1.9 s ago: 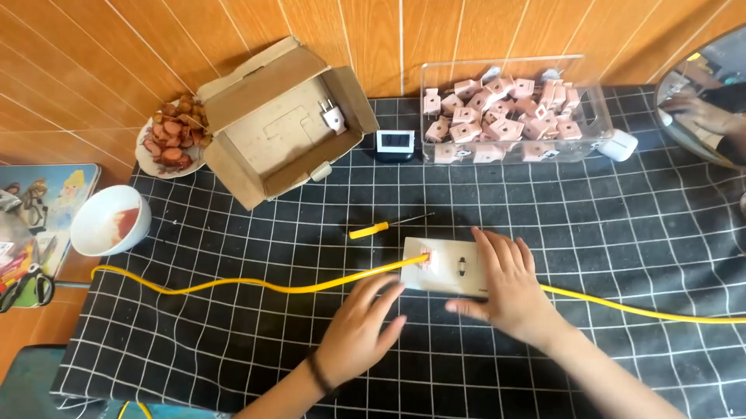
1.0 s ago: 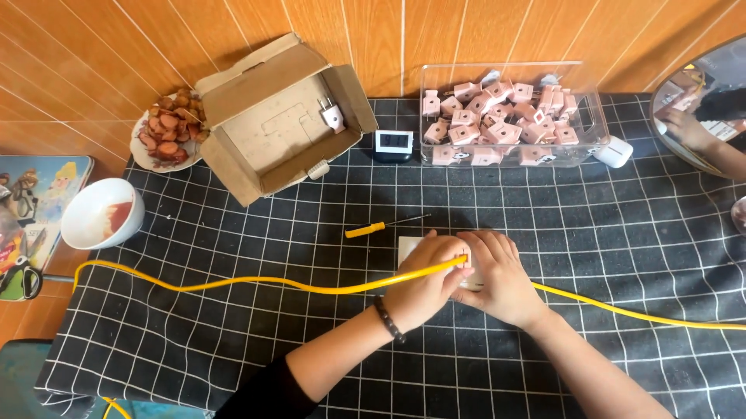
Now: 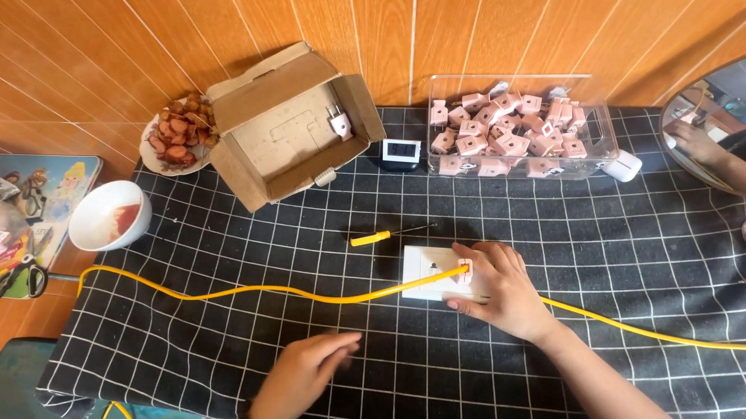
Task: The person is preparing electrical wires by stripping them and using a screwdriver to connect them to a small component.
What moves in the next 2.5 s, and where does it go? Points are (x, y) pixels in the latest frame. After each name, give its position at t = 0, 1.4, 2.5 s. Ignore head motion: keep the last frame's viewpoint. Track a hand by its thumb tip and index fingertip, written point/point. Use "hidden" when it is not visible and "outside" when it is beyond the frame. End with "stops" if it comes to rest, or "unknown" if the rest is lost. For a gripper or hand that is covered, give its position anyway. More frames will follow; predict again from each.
left hand: (344, 356)/(359, 334) (194, 126)/(199, 128) (198, 111)/(188, 97)

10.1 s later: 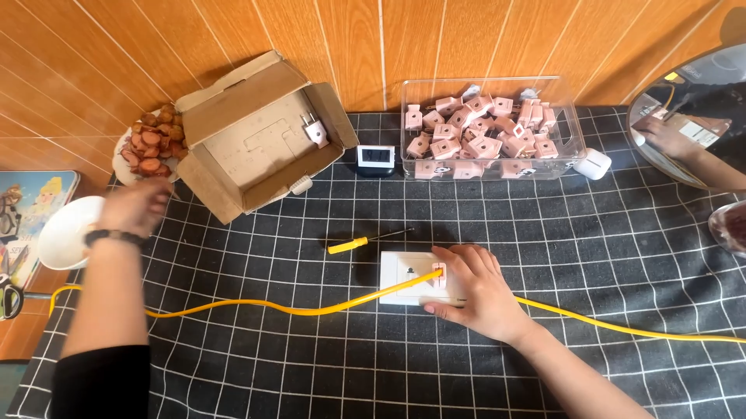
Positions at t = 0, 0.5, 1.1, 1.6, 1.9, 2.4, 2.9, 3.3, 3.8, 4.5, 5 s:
left hand: (156, 181)/(155, 179) (177, 168)/(178, 174) (174, 172)/(179, 175) (154, 179)/(155, 179) (157, 179)/(154, 179) (146, 181)/(152, 179) (147, 175)/(147, 180) (102, 174)/(93, 161) (143, 183)/(141, 176) (161, 173)/(169, 176) (160, 151)/(166, 176)

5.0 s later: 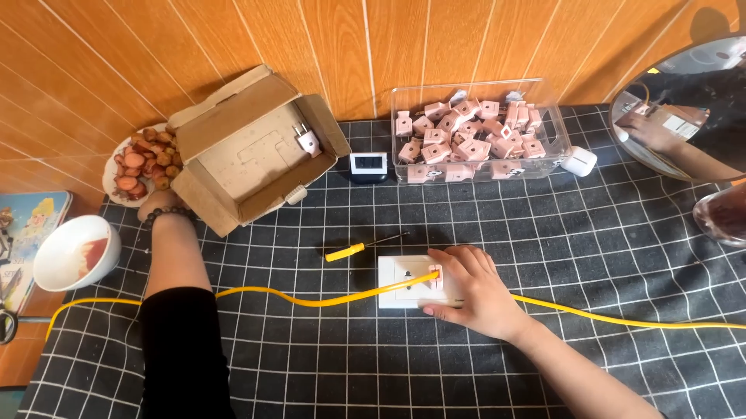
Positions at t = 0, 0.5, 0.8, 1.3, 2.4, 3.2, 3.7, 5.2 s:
small digital timer: (368, 166) (368, 166) (368, 166) (368, 166) (368, 166) (375, 167) (374, 172) (389, 191)
open cardboard box: (258, 151) (258, 151) (258, 151) (258, 151) (258, 151) (258, 151) (258, 151) (273, 140)
left hand: (155, 168)/(162, 193) (146, 194)/(150, 192) (146, 185)/(152, 190) (169, 174)/(164, 189) (126, 194)/(141, 198) (369, 163)/(375, 141) (360, 178)/(366, 160) (264, 116)/(278, 88)

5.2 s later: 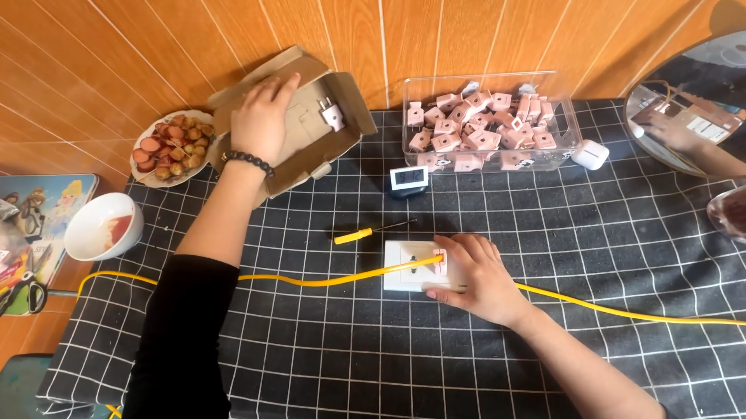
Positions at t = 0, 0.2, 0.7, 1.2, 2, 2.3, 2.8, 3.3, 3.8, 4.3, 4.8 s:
white power socket box: (435, 267) (435, 267) (435, 267) (435, 267) (433, 265) (428, 267) (552, 236) (577, 230) stops
pink two-pin plug: (439, 260) (439, 260) (439, 260) (439, 260) (439, 257) (426, 253) (408, 226) (417, 233) (433, 252) (456, 246) (451, 242)
yellow plug cable: (256, 277) (256, 277) (256, 277) (256, 277) (254, 274) (243, 291) (232, 258) (233, 260) (245, 264) (247, 295) (240, 285)
yellow-handled screwdriver: (372, 230) (372, 230) (372, 230) (372, 230) (372, 230) (372, 230) (372, 230) (372, 230) (372, 230) (366, 223) (384, 248)
left hand: (284, 103)/(297, 76) (302, 106)/(317, 82) (339, 122)/(331, 97) (393, 305)/(371, 315) (447, 292)/(461, 268) (428, 285)/(450, 261) (412, 265)/(415, 227) (426, 284)/(425, 262) (381, 253)/(370, 271) (345, 231)/(357, 216) (374, 255)/(385, 240)
right hand: (428, 298)/(435, 240) (429, 296)/(436, 240) (431, 296)/(439, 239) (429, 294)/(437, 238) (432, 302)/(441, 246) (427, 300)/(439, 246) (540, 256)/(587, 224) (459, 234)/(449, 248) (440, 247)/(431, 243) (477, 230)/(442, 220) (469, 230)/(444, 216)

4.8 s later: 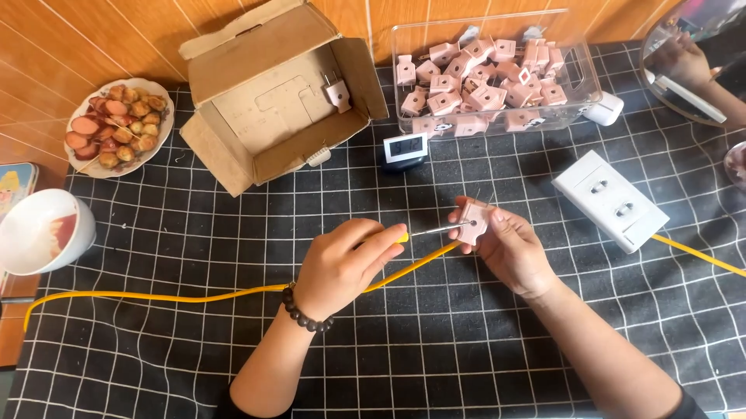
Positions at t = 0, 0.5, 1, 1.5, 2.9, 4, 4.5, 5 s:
yellow-handled screwdriver: (407, 236) (409, 233) (410, 232) (410, 239) (409, 235) (433, 271) (434, 264) (434, 259)
left hand: (398, 245)/(411, 228) (395, 242)/(414, 224) (400, 230)/(408, 223) (395, 221)/(401, 230) (403, 231)/(410, 217) (419, 268)/(418, 255) (415, 263)/(420, 249) (415, 258)/(418, 245)
right hand: (494, 208)/(460, 195) (478, 212)/(467, 200) (477, 214)/(471, 201) (473, 215)/(468, 205) (471, 214)/(467, 205) (487, 196)/(470, 196) (493, 205)/(501, 192) (491, 206)/(480, 214)

